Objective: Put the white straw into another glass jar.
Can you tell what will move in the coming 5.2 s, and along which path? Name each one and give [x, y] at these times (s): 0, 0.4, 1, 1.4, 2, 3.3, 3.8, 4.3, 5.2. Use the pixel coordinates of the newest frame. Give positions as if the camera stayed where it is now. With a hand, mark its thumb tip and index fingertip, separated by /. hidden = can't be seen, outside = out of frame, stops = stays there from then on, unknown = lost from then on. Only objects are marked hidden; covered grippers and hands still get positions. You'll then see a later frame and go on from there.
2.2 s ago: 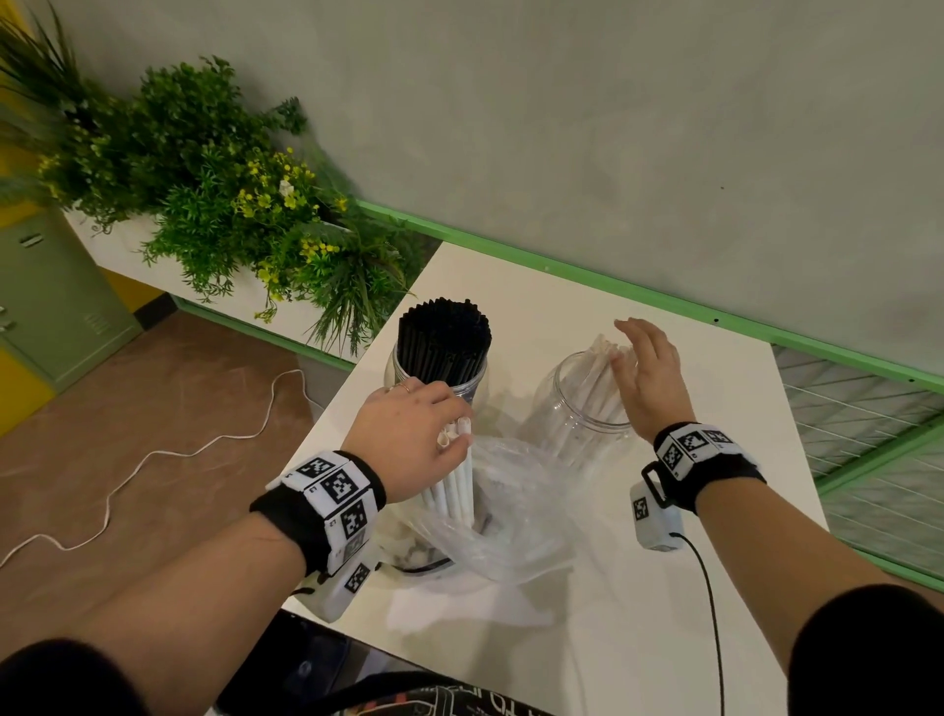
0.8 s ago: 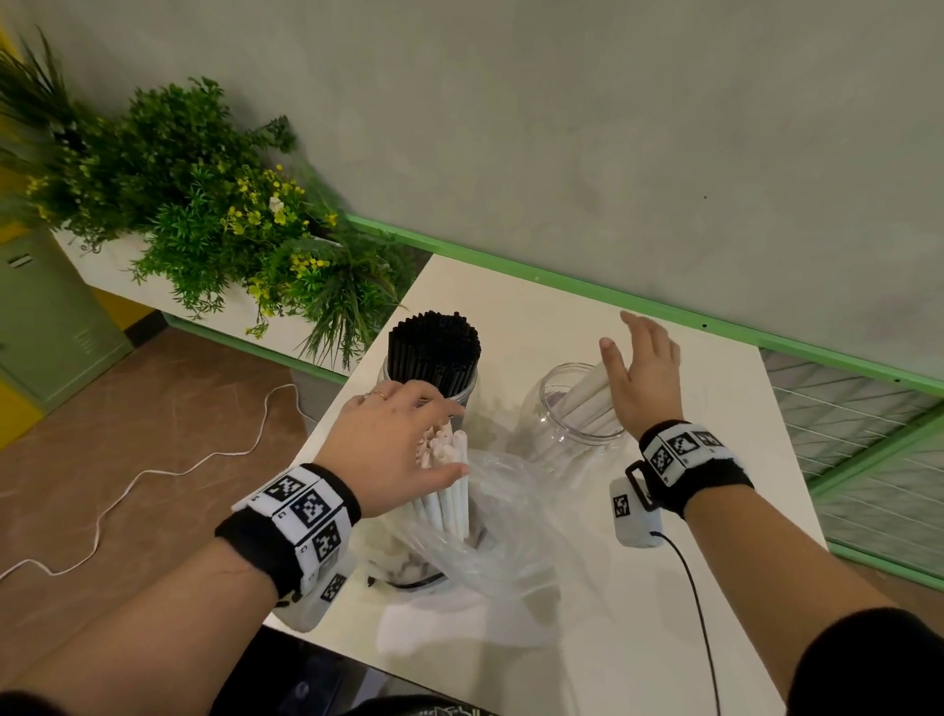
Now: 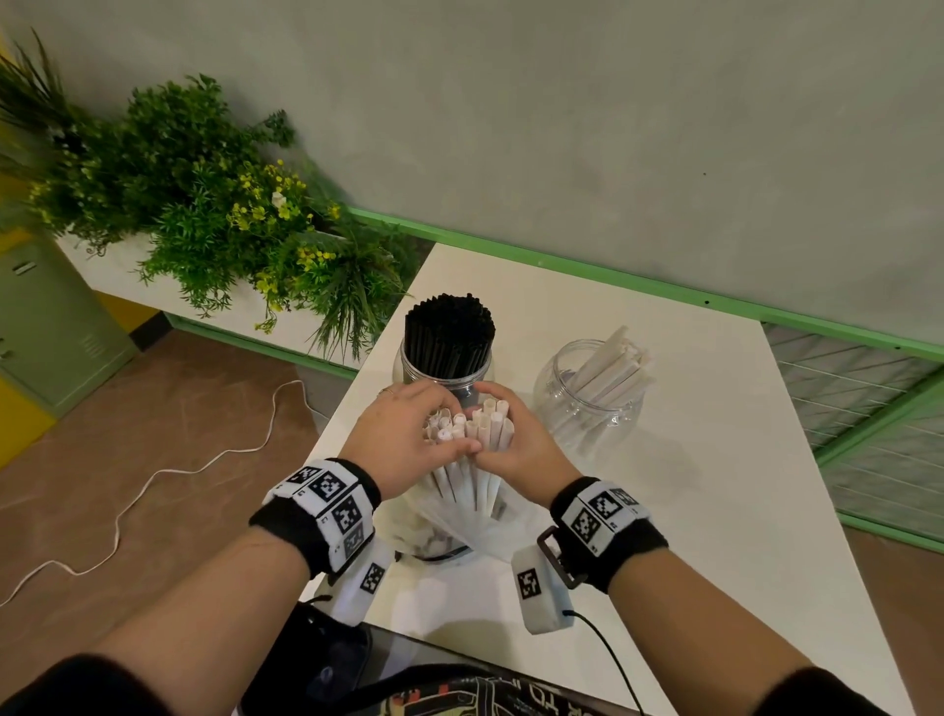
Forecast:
bunch of white wrapped straws: [491, 455] [497, 453] [552, 391] [702, 287] [599, 370] [576, 362] [578, 363] [592, 367] [592, 367]
left hand: [477, 445]/[458, 420] [471, 429]/[458, 414] [476, 419]/[467, 413] [481, 420]/[471, 414] [483, 422]/[472, 416] [481, 414]/[473, 404] stops
right hand: [464, 452]/[473, 388] [476, 442]/[485, 400] [577, 334]/[581, 284] [756, 252]/[811, 197] [614, 351]/[618, 330] [572, 319]/[586, 317] [579, 313]/[594, 319] [632, 345]/[650, 312] [582, 327]/[607, 295]

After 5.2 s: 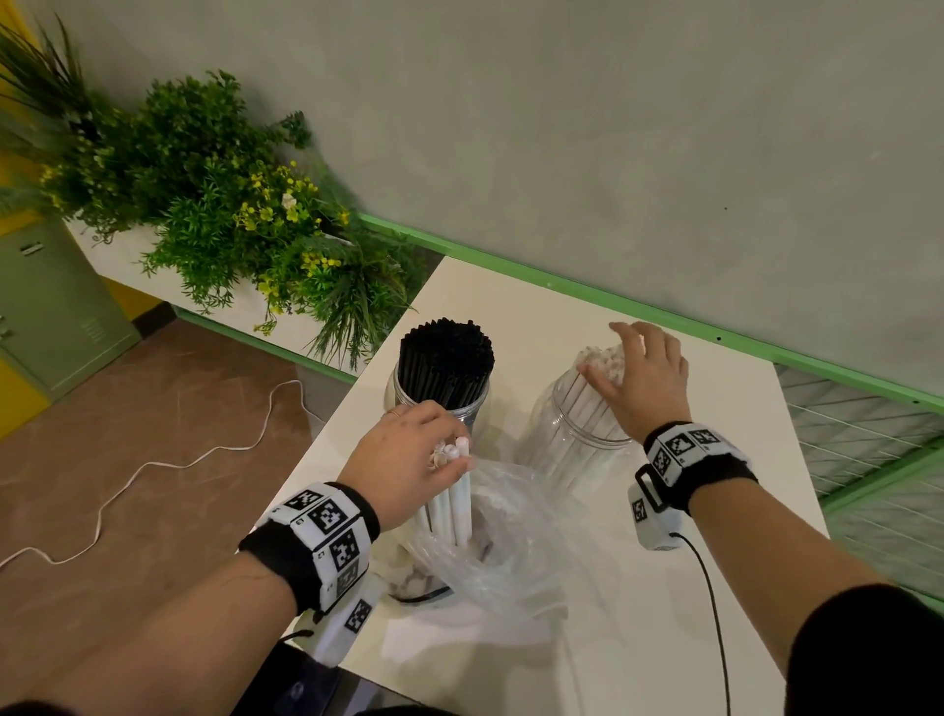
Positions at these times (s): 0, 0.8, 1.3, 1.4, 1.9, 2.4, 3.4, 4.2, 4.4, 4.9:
bunch of white wrapped straws: [450, 497] [432, 498] [428, 503] [426, 504] [437, 509] [439, 507] stops
bunch of white wrapped straws: hidden [452, 538] [446, 589] [440, 626] [639, 511] [666, 412] [584, 440] [572, 425] stops
left hand: [473, 457]/[465, 444] [450, 480]/[451, 448] [450, 472]/[455, 461] [449, 472]/[452, 461] [455, 470]/[458, 459] [457, 465]/[458, 455] [453, 461]/[455, 449] stops
right hand: [586, 365]/[615, 333] [452, 490]/[458, 448] [468, 472]/[489, 425] [486, 464]/[515, 414] [683, 322]/[722, 286] [718, 302]/[742, 266] [619, 397]/[607, 364] [562, 383]/[581, 359] [571, 376]/[596, 341] [564, 368]/[578, 349]

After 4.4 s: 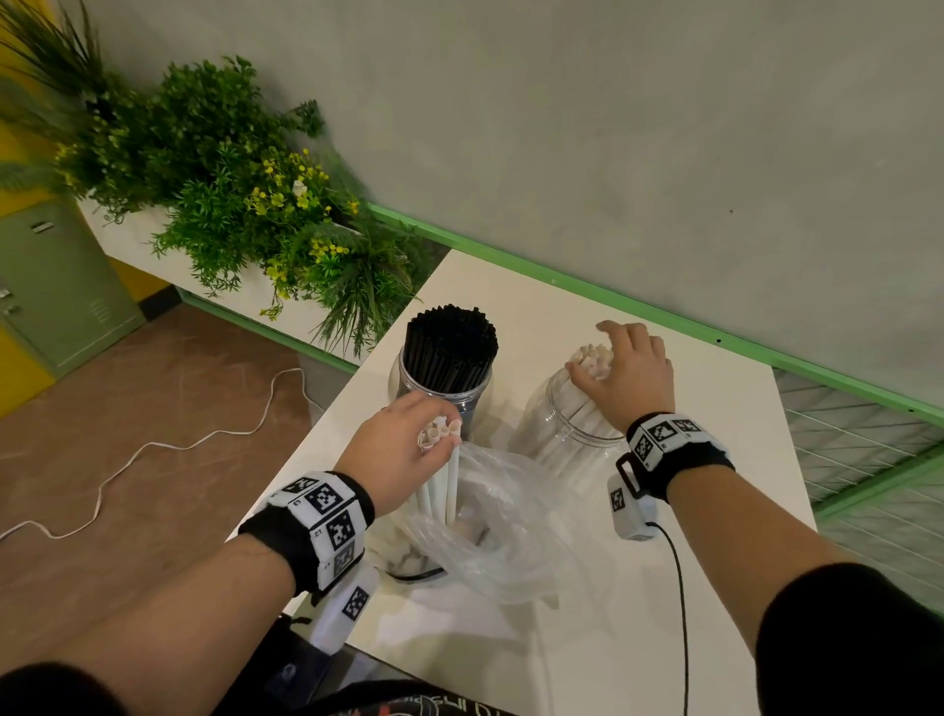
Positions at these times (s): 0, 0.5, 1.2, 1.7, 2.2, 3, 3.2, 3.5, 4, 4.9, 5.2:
bunch of white wrapped straws: [438, 477] [438, 477] [440, 478] [435, 466] [405, 473] [417, 479] [418, 477] stops
bunch of white wrapped straws: hidden hidden hidden hidden [435, 470] [501, 451] [598, 381] [639, 352] [655, 360] [576, 413] [576, 413]
left hand: [454, 437]/[457, 430] [454, 436]/[457, 427] [456, 437]/[459, 428] [461, 453]/[448, 395] [419, 461]/[420, 425] [433, 442]/[438, 441] [434, 440]/[440, 441] [434, 437]/[438, 436] stops
right hand: [572, 366]/[598, 333] [566, 358]/[580, 340] [587, 346]/[596, 342] [533, 391]/[540, 344] [420, 470]/[426, 426] [534, 394]/[563, 344] [653, 314]/[710, 267] [696, 289]/[760, 248] [696, 305]/[747, 264] [601, 392]/[651, 337] [576, 372]/[575, 329]

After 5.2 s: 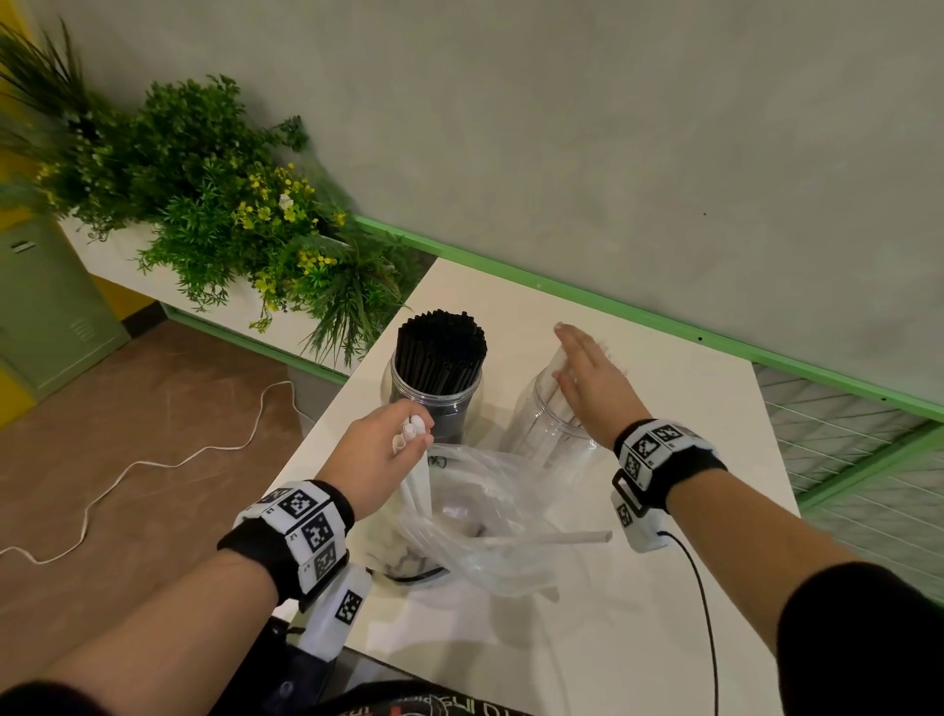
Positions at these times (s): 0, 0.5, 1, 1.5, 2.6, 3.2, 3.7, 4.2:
bunch of white wrapped straws: [415, 471] [416, 466] [416, 477] [405, 479] [429, 465] [439, 478] [619, 364] hidden
single white wrapped straw: [546, 539] [525, 537] [494, 496] hidden hidden hidden hidden hidden
left hand: [427, 433]/[429, 432] [427, 429]/[430, 424] [441, 460]/[435, 410] [393, 480]/[403, 416] [398, 465]/[411, 455] [397, 473]/[414, 449] [365, 468]/[370, 424] unknown
right hand: [562, 371]/[560, 329] [550, 518]/[573, 498] [494, 448]/[498, 439] [420, 476]/[421, 432] [410, 444]/[422, 419] [432, 446]/[434, 416] [666, 292]/[695, 264] unknown

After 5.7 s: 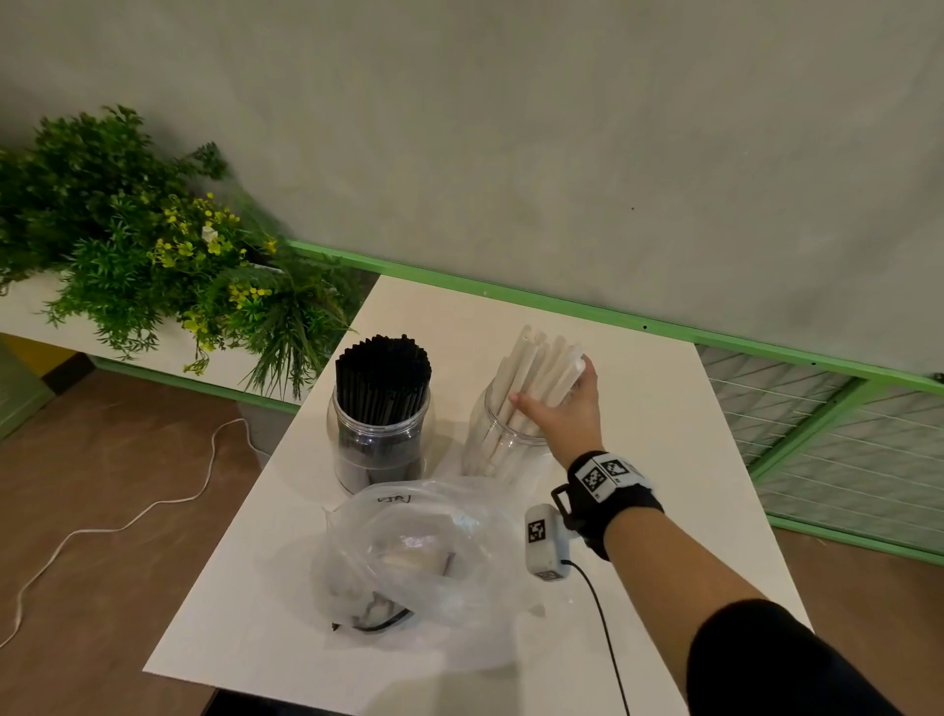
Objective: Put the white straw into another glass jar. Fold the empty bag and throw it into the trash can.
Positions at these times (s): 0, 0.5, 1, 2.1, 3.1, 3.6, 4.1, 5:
clear plastic bag: [435, 558] [435, 558] [435, 558] [435, 558] [435, 558] [435, 558] [435, 558] [470, 500]

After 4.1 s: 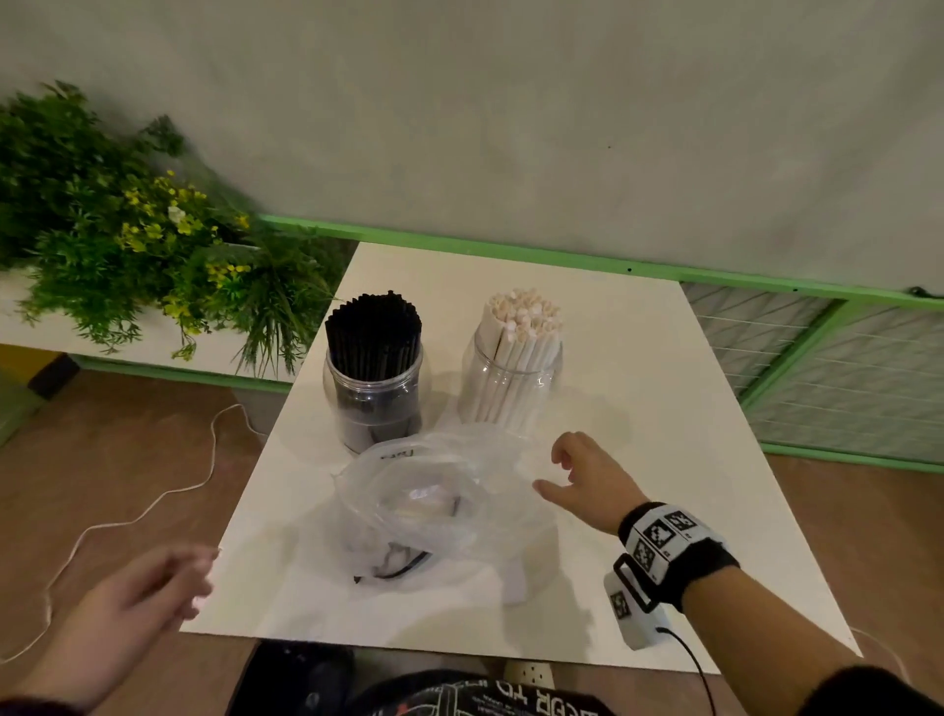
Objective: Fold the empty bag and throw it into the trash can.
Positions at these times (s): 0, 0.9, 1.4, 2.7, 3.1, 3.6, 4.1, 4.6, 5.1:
clear plastic bag: [440, 499] [472, 444] [441, 471] [468, 338] [456, 348] [450, 361] [458, 383] [451, 406] [439, 362]

